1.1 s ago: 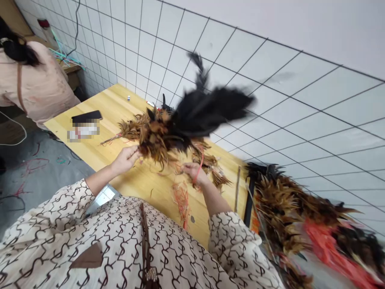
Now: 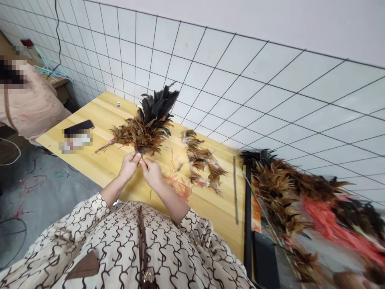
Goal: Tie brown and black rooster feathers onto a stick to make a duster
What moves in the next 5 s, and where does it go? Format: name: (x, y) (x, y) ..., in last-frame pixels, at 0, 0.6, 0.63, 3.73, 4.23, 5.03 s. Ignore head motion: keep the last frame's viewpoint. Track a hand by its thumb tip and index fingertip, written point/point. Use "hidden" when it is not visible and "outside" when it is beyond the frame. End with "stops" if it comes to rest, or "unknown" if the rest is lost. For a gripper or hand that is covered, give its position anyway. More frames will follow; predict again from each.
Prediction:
brown and black feather duster: (150, 128) (153, 131) (153, 131) (210, 169) (237, 177) (259, 189)
red string: (176, 183) (175, 190) (176, 190) hidden (182, 201) (182, 201)
left hand: (143, 152)/(137, 159) (146, 156)/(141, 164) (146, 156)/(141, 164) (170, 188)/(181, 179) (196, 197)/(203, 189) unknown
right hand: (139, 161)/(140, 167) (155, 152)/(154, 164) (155, 151)/(155, 164) (177, 179)/(173, 184) (202, 185)/(200, 198) (211, 196)/(205, 204)

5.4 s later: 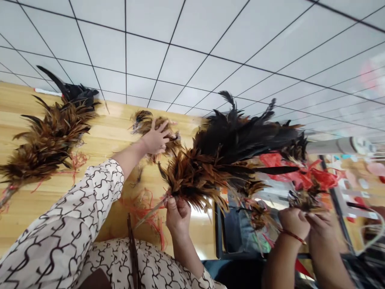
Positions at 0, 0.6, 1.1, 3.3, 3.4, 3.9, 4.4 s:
brown and black feather duster: (208, 167) (197, 158) (202, 158) (129, 179) (126, 182) (133, 182) (139, 177)
large bunch of loose brown feathers: (165, 140) (106, 153) (92, 149) stops
small bunch of loose brown feathers: (143, 122) (143, 122) (146, 122) (86, 154) stops
left hand: (163, 150)/(167, 143) (120, 145)/(116, 144) (164, 135)/(167, 124) (97, 203)/(103, 194) (97, 203)/(102, 195) (101, 202)/(105, 193) (107, 201)/(113, 193)
right hand: (169, 196)/(166, 200) (165, 186)/(166, 196) (168, 189)/(166, 194) (92, 200)/(104, 202) (90, 200)/(102, 204) (96, 201)/(106, 205) unknown

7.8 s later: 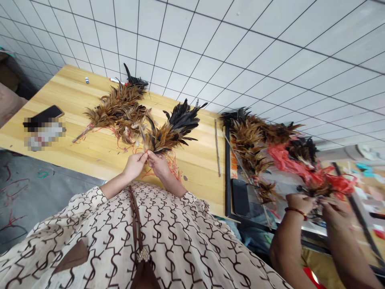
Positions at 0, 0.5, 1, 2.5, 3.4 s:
brown feather tuft: (145, 140) (142, 141) (133, 140) (144, 142) (143, 143)
left hand: (148, 153)/(146, 163) (147, 155)/(143, 158) (147, 155)/(140, 156) (144, 156)/(136, 157) (142, 156)/(137, 158)

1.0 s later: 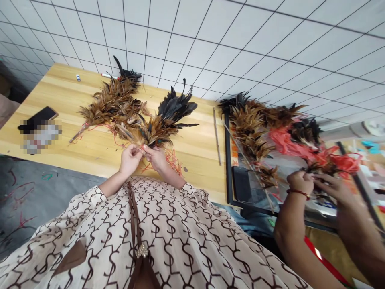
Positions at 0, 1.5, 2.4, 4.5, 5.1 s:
brown and black feather duster: (160, 127) (158, 125) (159, 126) (167, 129) (169, 135)
brown feather tuft: (130, 136) (141, 137) (141, 138) hidden hidden
left hand: (145, 150)/(138, 151) (142, 152)/(134, 152) (141, 151)/(135, 153) (137, 145)/(138, 144) (141, 145)/(141, 145)

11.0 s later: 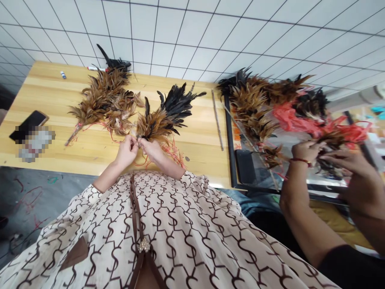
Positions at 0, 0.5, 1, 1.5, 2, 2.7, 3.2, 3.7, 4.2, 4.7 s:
brown and black feather duster: (159, 121) (157, 121) (148, 113) (149, 116) (165, 131) (163, 135) (146, 121) (123, 95) (129, 105) (130, 106)
red string: (172, 152) (172, 152) (172, 149) (171, 149) (156, 147) (140, 144) (158, 147) (172, 150) stops
left hand: (137, 144)/(136, 142) (142, 142)/(140, 147) (134, 140)/(133, 146) (131, 144)/(132, 147) (136, 150)/(136, 148) (133, 151)/(136, 148) (120, 148)/(114, 146) (122, 138)/(112, 140) (126, 140)/(119, 143) (126, 137)/(124, 147)
right hand: (137, 136)/(135, 139) (135, 138)/(137, 145) (136, 133)/(139, 137) (128, 145)/(129, 151) unknown

